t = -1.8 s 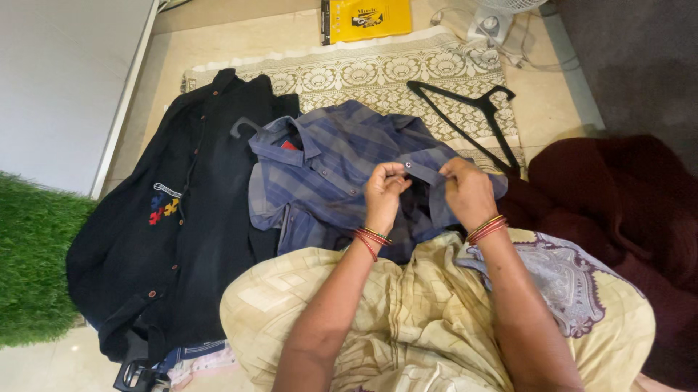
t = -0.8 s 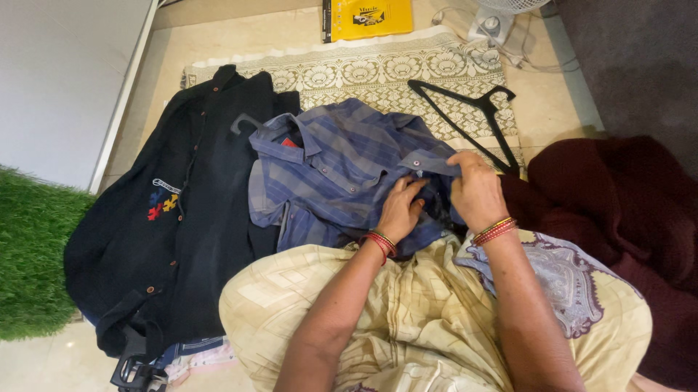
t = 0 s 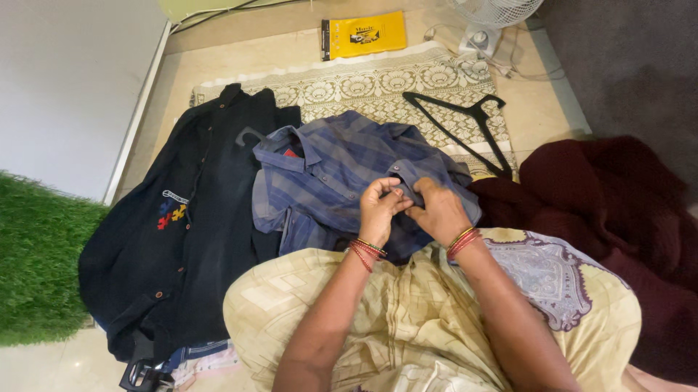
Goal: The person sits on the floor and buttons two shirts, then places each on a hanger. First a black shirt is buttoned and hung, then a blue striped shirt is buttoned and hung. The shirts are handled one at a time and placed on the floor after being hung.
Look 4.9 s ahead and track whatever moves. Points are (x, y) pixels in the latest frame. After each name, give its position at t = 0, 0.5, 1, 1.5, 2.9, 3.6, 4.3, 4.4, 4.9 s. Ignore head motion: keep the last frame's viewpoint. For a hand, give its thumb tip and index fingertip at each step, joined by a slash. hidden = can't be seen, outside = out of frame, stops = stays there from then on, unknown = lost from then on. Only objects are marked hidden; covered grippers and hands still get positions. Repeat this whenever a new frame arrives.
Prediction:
left hand: (399, 190)/(399, 182) (402, 200)/(399, 198) (375, 192)/(356, 172) (419, 213)/(418, 200) (429, 211)/(426, 211) (433, 210)/(432, 215) (434, 215)/(433, 215) (431, 215)/(433, 213) (422, 204)/(420, 201)
right hand: (412, 207)/(420, 189) (442, 194)/(445, 179) (474, 192)/(476, 172) (465, 202)/(459, 178) (463, 201)/(467, 192) (448, 207)/(453, 194) (446, 199)/(446, 189) (442, 200)/(445, 189) (434, 203)/(432, 196)

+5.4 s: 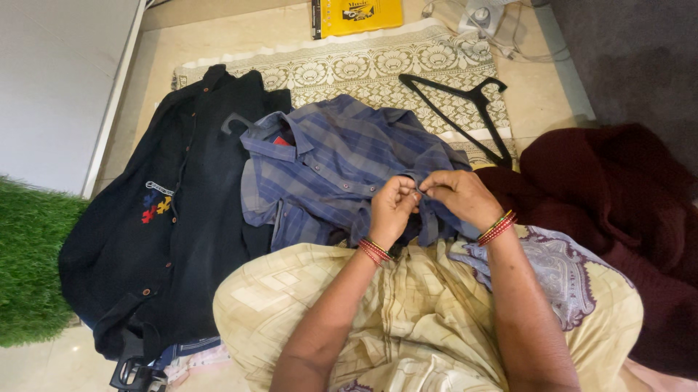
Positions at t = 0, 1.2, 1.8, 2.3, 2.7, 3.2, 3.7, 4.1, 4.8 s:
blue striped shirt on a black hanger: (354, 171) (345, 175) (368, 181) (372, 178) (371, 182) (394, 218) (414, 193) (421, 215) (367, 194)
left hand: (416, 194)/(415, 186) (403, 185)/(400, 171) (355, 164)/(355, 155) (270, 179)/(255, 181) (285, 172)/(275, 163) (323, 194)/(319, 179) (288, 173)/(279, 161) (317, 179)/(303, 156) (212, 182)/(207, 167)
right hand: (428, 191)/(425, 186) (416, 185)/(416, 188) (420, 199)/(422, 190) (418, 215)/(421, 209) (413, 214)/(414, 207) (454, 177)/(458, 145) (561, 95)/(572, 80) (505, 135)/(507, 117) (498, 135)/(508, 114)

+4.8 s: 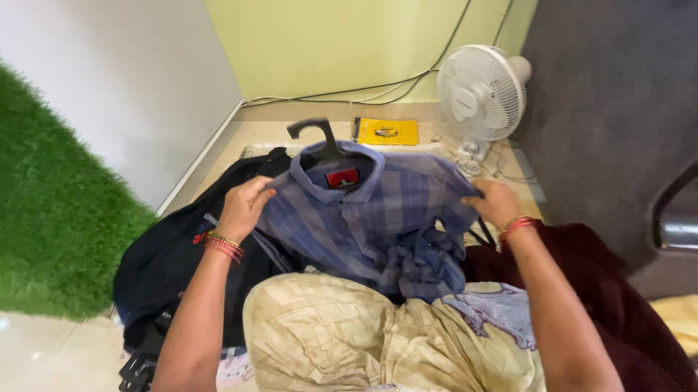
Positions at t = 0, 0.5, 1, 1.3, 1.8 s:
blue striped shirt on a black hanger: (369, 223) (364, 188) (347, 192) (381, 201) (343, 169)
left hand: (271, 193)/(271, 184) (278, 157)/(272, 148) (257, 163)/(252, 158) (327, 181)/(324, 175) (267, 163)/(268, 155)
right hand: (463, 200)/(469, 188) (400, 250)/(397, 237) (448, 252)/(450, 252) (322, 303)/(308, 283) (410, 254)/(424, 247)

